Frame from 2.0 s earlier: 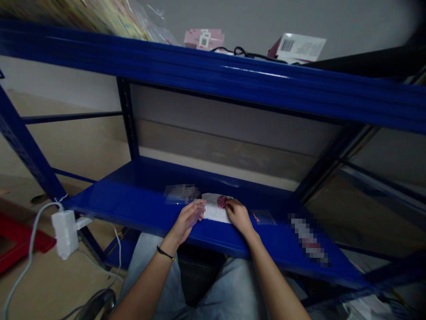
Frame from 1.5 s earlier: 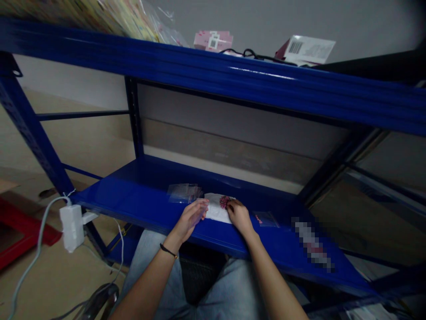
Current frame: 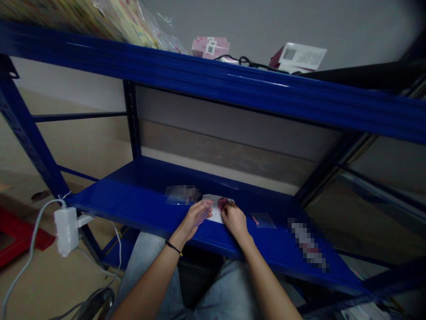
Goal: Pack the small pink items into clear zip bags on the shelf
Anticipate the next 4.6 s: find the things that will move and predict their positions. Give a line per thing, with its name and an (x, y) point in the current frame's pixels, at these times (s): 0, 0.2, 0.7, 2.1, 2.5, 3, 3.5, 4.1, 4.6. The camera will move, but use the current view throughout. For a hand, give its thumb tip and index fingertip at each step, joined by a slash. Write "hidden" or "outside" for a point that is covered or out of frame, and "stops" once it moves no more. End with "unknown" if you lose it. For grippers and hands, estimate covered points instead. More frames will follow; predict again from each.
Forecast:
small clear zip bag: (204, 212) (202, 214) (204, 216) (201, 244) (197, 256) (199, 266) (262, 212) (265, 220) (264, 220)
left hand: (207, 204)/(212, 202) (205, 203)/(211, 202) (208, 208)/(215, 207) (198, 229)/(197, 238) (201, 235)/(202, 243) (204, 246)/(198, 256) (181, 207)/(181, 209) (185, 199)/(186, 186) (197, 199)/(199, 185)
right hand: (225, 209)/(224, 210) (225, 209)/(225, 211) (220, 204)/(217, 206) (211, 230)/(214, 234) (206, 236)/(207, 240) (204, 246)/(206, 251) (273, 209)/(269, 209) (282, 215)/(279, 219) (227, 210)/(221, 205)

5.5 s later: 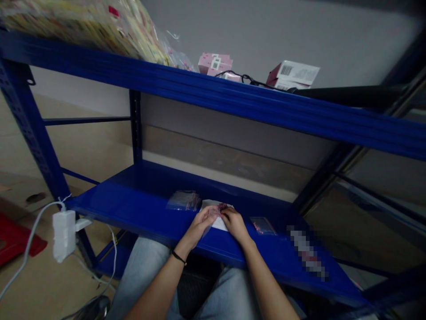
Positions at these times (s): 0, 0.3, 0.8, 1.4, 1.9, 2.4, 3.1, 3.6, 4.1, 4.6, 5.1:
small clear zip bag: (210, 215) (211, 217) (205, 218) (205, 219) (207, 220) (206, 220) (206, 219) (207, 221) (206, 219) (206, 220) (212, 225)
left hand: (216, 216)/(218, 208) (218, 220)/(219, 211) (209, 212)/(213, 208) (212, 214)/(215, 210) (213, 216)/(216, 210) (211, 214)/(215, 210) (209, 213)/(213, 210) (212, 216)/(215, 210) (210, 214)/(214, 210) (211, 214)/(214, 211) (212, 216)/(217, 222)
right hand: (222, 214)/(219, 215) (227, 206)/(224, 207) (223, 211)/(220, 211) (222, 213)/(219, 214) (222, 207)/(220, 209) (230, 208)/(225, 208) (225, 212)/(222, 213) (222, 203)/(217, 205) (221, 209)/(217, 208) (219, 202)/(215, 203) (221, 222)/(219, 225)

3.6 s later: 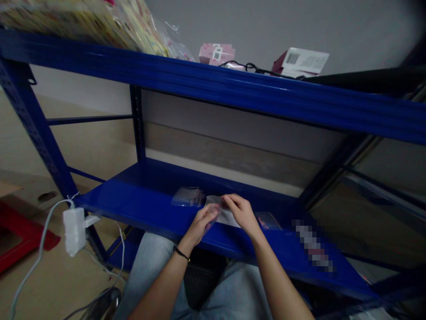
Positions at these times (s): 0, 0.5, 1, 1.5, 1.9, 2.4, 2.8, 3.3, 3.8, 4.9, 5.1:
small clear zip bag: (212, 216) (211, 215) (211, 216) (217, 221) (216, 239) (212, 251) (212, 264) (216, 263) (268, 217) stops
small clear zip bag: hidden hidden hidden hidden hidden hidden hidden hidden hidden (200, 191) (209, 205)
left hand: (217, 212)/(220, 206) (215, 209)/(218, 206) (215, 210)/(219, 206) (217, 212)/(222, 218) (211, 234)/(213, 243) (211, 238)/(211, 246) (213, 248)/(213, 257) (214, 252)/(195, 256) (188, 197)/(188, 194) (207, 198)/(206, 187) (215, 213)/(215, 201)
right hand: (226, 198)/(222, 200) (225, 204)/(222, 203) (224, 198)/(219, 199) (226, 217)/(224, 221) (223, 237)/(224, 235) (223, 240)/(225, 244) (215, 248)/(217, 253) (221, 251)/(225, 258) (277, 212)/(276, 217) (237, 207)/(231, 205) (227, 207)/(223, 205)

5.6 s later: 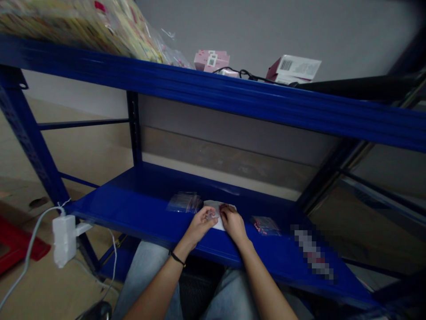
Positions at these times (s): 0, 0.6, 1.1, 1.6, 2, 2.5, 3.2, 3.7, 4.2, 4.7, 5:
left hand: (218, 220)/(216, 211) (220, 225)/(216, 213) (212, 216)/(211, 210) (203, 211)/(209, 208) (211, 218)/(214, 213) stops
right hand: (223, 212)/(219, 211) (225, 205)/(222, 206) (225, 210)/(220, 211) (223, 210)/(221, 211) (217, 206)/(215, 208) (223, 209)/(220, 209) (223, 209)/(219, 209) (230, 205)/(226, 208) (226, 210)/(225, 211) (225, 209)/(225, 211) (220, 205)/(218, 208)

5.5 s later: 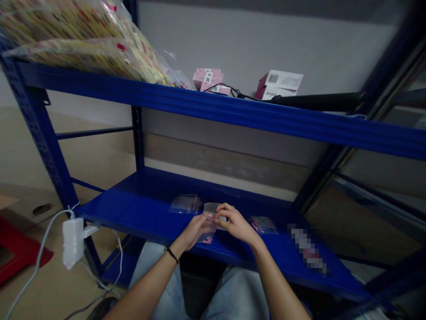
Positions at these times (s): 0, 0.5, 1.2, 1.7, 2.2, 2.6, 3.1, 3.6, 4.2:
small clear zip bag: (208, 228) (204, 259) (210, 278) (242, 228) (253, 224) (259, 222) (265, 223) stops
small clear zip bag: hidden hidden hidden hidden hidden hidden hidden (190, 204) (199, 202)
left hand: (208, 212)/(215, 219) (205, 246)/(206, 254) (209, 265)/(205, 276) (193, 234)/(181, 249) (189, 206)/(190, 198) (188, 214)/(193, 201) (187, 216)/(193, 200) (185, 215)/(191, 202) (207, 209)/(205, 198)
right hand: (217, 220)/(216, 223) (217, 253)/(219, 262) (209, 265)/(213, 274) (252, 225)/(249, 229) unknown

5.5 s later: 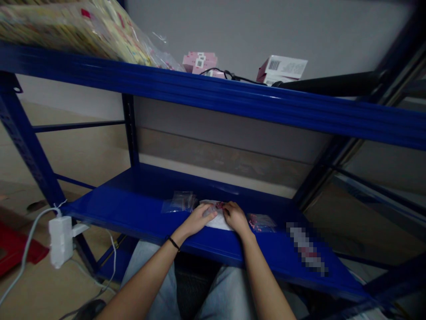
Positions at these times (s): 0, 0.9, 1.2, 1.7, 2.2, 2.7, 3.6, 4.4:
right hand: (226, 210)/(222, 210) (230, 211)/(224, 208) (230, 211)/(226, 210) (229, 209)/(226, 210) (226, 200)/(224, 201) (228, 208)/(223, 208) (229, 206)/(226, 208) (225, 201)/(222, 203)

